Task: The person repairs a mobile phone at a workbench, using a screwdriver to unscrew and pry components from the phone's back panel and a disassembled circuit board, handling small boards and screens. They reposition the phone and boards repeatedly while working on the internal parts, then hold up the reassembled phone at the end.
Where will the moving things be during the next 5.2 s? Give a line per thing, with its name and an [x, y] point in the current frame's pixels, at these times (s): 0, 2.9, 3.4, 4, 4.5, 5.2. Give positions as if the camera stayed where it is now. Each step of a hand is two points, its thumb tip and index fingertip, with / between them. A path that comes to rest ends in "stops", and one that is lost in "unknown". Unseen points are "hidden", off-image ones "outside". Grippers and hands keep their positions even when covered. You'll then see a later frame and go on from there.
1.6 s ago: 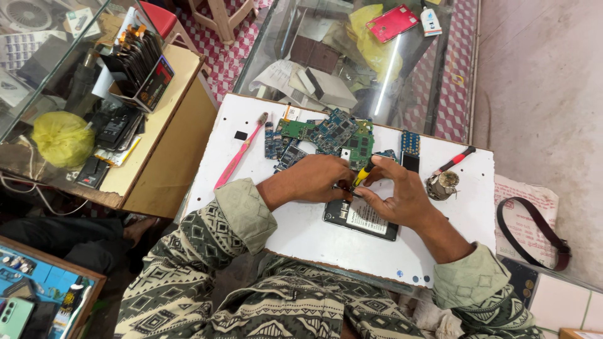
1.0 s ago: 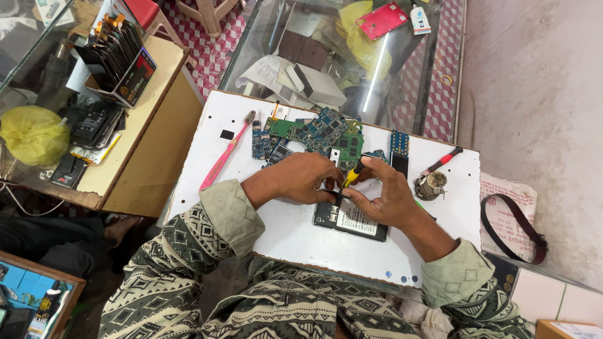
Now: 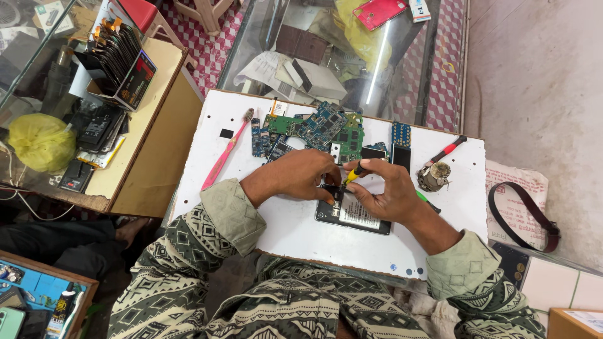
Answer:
yellow and black screwdriver: [352, 175] hidden hidden [450, 204] [398, 175] [384, 174]
left hand: [330, 205]/[334, 186] [325, 200]/[328, 184] [327, 201]/[329, 184] [330, 201]/[331, 184] [325, 189]/[331, 181] [332, 203]/[339, 176]

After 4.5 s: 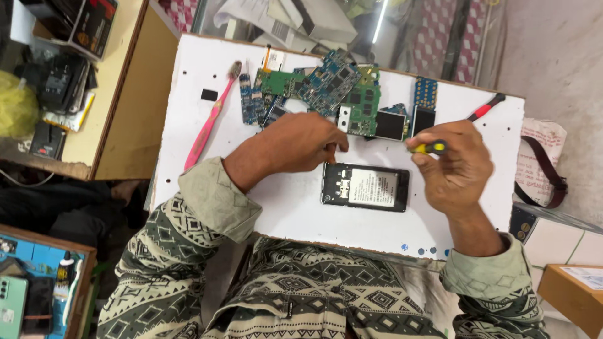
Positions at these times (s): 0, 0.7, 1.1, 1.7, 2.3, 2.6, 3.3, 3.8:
black smartphone with cracked screen and open back: [365, 187] [365, 187] [370, 188] [364, 154] [371, 133] [364, 141] [344, 166] [344, 166]
yellow and black screwdriver: [424, 149] [407, 149] [460, 151] [425, 158] [434, 152] [422, 155] [403, 163] [398, 162]
left hand: [331, 160]/[339, 151] [340, 179]/[349, 147] [342, 214]/[367, 165] [350, 148]/[359, 129] [346, 95]/[354, 79] [344, 95]/[351, 88] [345, 119]/[355, 115] [344, 130]/[349, 116]
right hand: [415, 153]/[423, 136] [400, 154]/[441, 134] [455, 145]/[501, 135] [396, 165]/[403, 144] [415, 145]/[408, 139] [399, 158]/[399, 149] [393, 172]/[387, 155] [379, 174]/[383, 138]

